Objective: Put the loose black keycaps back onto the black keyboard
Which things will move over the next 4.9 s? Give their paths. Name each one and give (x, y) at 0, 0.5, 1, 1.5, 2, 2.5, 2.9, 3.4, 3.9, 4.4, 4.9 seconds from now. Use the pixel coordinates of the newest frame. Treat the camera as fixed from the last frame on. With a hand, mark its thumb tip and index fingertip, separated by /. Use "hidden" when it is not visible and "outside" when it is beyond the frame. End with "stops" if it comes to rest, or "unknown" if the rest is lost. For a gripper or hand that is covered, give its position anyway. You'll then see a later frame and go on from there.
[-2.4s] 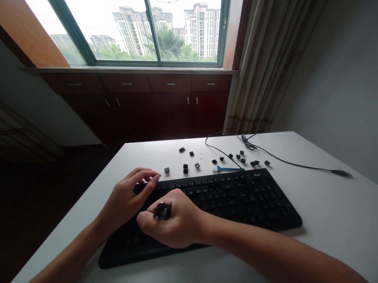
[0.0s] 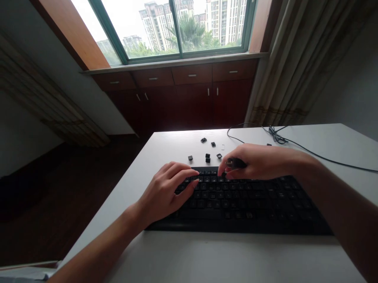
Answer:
black-handled screwdriver: (235, 164) (227, 168) (229, 170) (230, 168) (245, 196) (230, 224) stops
black keycap: (223, 175) (213, 179) (217, 179) (218, 178) hidden hidden hidden hidden hidden hidden hidden
left hand: (193, 184)/(199, 176) (191, 187)/(204, 178) (189, 185)/(202, 176) (189, 183)/(200, 176) (186, 232)/(193, 205) (187, 230)/(192, 204) (186, 228)/(186, 199) (187, 228)/(186, 200) (186, 229)/(193, 206) stops
right hand: (230, 176)/(221, 176) (221, 180)/(214, 179) (226, 179)/(219, 178) (225, 177)/(223, 177) (247, 192)/(227, 179) (219, 217)/(213, 203) (217, 222)/(210, 205) (218, 221)/(213, 201) (220, 218)/(216, 202) stops

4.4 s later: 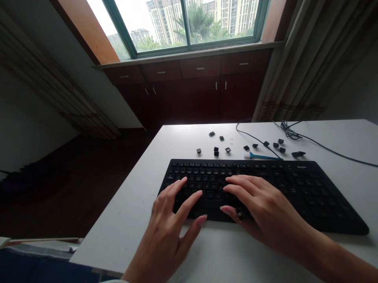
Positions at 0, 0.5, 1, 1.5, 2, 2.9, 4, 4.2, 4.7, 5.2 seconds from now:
black-handled screwdriver: (241, 212) (241, 213) (241, 213) (241, 214) (242, 214) (243, 207) (245, 208) (244, 209) (282, 192) (274, 166)
left hand: (196, 217)/(200, 192) (196, 216)/(201, 192) (196, 216)/(199, 191) (196, 215)/(197, 190) (197, 215)/(198, 190) (220, 153)/(225, 144) (210, 150)/(217, 150) (210, 151)/(214, 150) (218, 148)/(222, 147) (225, 155)/(231, 154)
right hand: (228, 208)/(225, 193) (228, 208)/(225, 193) (227, 209)/(224, 191) (228, 208)/(228, 200) (227, 209)/(225, 197) (233, 200)/(231, 198) (232, 202)/(230, 197) (232, 203)/(230, 197) (257, 179)/(260, 184) (253, 171)/(264, 165)

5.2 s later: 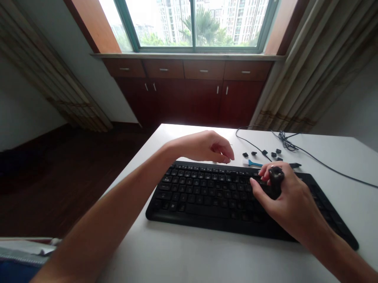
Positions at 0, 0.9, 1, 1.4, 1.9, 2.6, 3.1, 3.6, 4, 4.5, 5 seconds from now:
black-handled screwdriver: (276, 177) (290, 172) (290, 172) (296, 169) (291, 169) (286, 172) stops
black keycap: (222, 154) (230, 171) (226, 180) (222, 191) (221, 189) (224, 193) (224, 192) (224, 191) (225, 191) (227, 193) (224, 194)
left hand: (228, 162)/(233, 160) (225, 173)/(234, 173) (220, 180)/(230, 179) (218, 193)/(226, 190) (218, 194)/(227, 190) (220, 196)/(228, 196) (220, 197)/(227, 197) (219, 196)/(226, 187) (220, 195)/(227, 192) (219, 197)/(230, 197) (219, 198)/(228, 198)
right hand: (254, 179)/(265, 174) (271, 176)/(280, 171) (270, 177)/(278, 170) (265, 169)/(278, 167) (270, 171)/(266, 171) (264, 171)/(265, 169) (265, 170)/(264, 173) (265, 170)/(265, 174) (265, 171)/(265, 175) (265, 171)/(264, 175) (266, 173)/(265, 178)

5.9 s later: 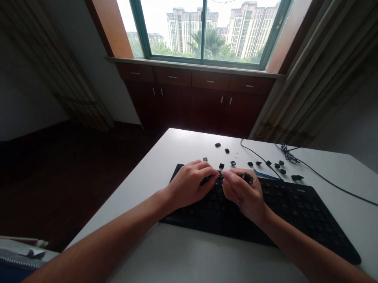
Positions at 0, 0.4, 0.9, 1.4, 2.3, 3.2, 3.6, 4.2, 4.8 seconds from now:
black-handled screwdriver: (246, 179) (238, 184) (267, 152) (248, 174) (245, 168) (244, 173) (243, 180) stops
left hand: (216, 178)/(217, 179) (214, 178)/(218, 177) (216, 180)/(221, 177) (217, 182)/(222, 178) (223, 185)/(230, 174) (223, 187)/(229, 183) (225, 193)/(233, 188) (226, 198)/(237, 195) (226, 200)/(238, 193)
right hand: (223, 171)/(237, 196) (215, 178)/(229, 200) (243, 160)/(247, 170) (241, 188)/(240, 183) (231, 182)/(230, 180) (233, 188)/(230, 181) (237, 194)/(237, 188) (236, 195)/(236, 190) (238, 195)/(243, 194)

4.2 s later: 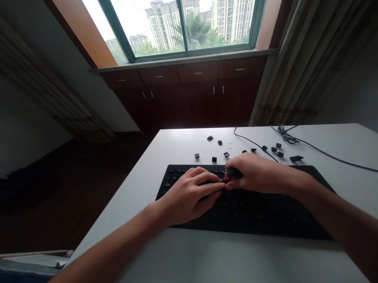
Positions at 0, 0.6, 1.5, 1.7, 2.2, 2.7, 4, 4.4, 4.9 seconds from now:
black-handled screwdriver: (233, 173) (235, 175) (236, 174) (239, 169) (238, 174) (238, 175) (234, 174) (239, 154) (234, 166)
left hand: (217, 194)/(228, 189) (217, 196)/(229, 187) (216, 195)/(229, 187) (216, 195)/(230, 187) (219, 198)/(233, 188) (217, 196)/(230, 184) (217, 195)/(229, 185) (212, 183)/(221, 175) (208, 178)/(218, 172)
right hand: (228, 189)/(229, 183) (230, 189)/(236, 187) (232, 188)/(235, 183) (234, 181)/(238, 181) (234, 186)/(237, 184) (233, 187)/(239, 185) (229, 186)/(234, 181) (214, 148)/(236, 174) (213, 159)/(233, 183)

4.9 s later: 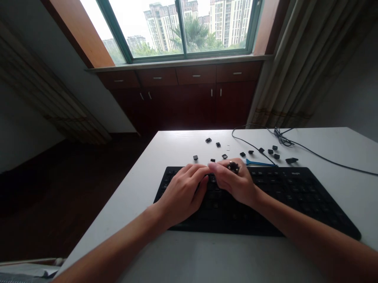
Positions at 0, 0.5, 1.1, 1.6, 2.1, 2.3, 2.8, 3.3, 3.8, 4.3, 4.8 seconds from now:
black-handled screwdriver: (233, 167) (231, 168) (228, 172) (228, 171) (235, 154) (244, 142) (255, 148) (253, 145) (241, 152) (233, 155) (227, 167)
black keycap: (243, 154) (243, 154) (243, 154) (243, 154) (243, 154) (243, 154) (243, 154) (243, 154) (234, 156) (222, 160) (209, 177)
right hand: (212, 161)/(232, 184) (208, 171)/(226, 183) (204, 174)/(221, 187) (204, 173)/(221, 186) (212, 152)/(229, 170) (231, 143)/(239, 148) (250, 155)/(248, 153) (246, 153)/(243, 151) (235, 161)/(234, 154) (218, 168)/(224, 159) (213, 185)/(210, 172)

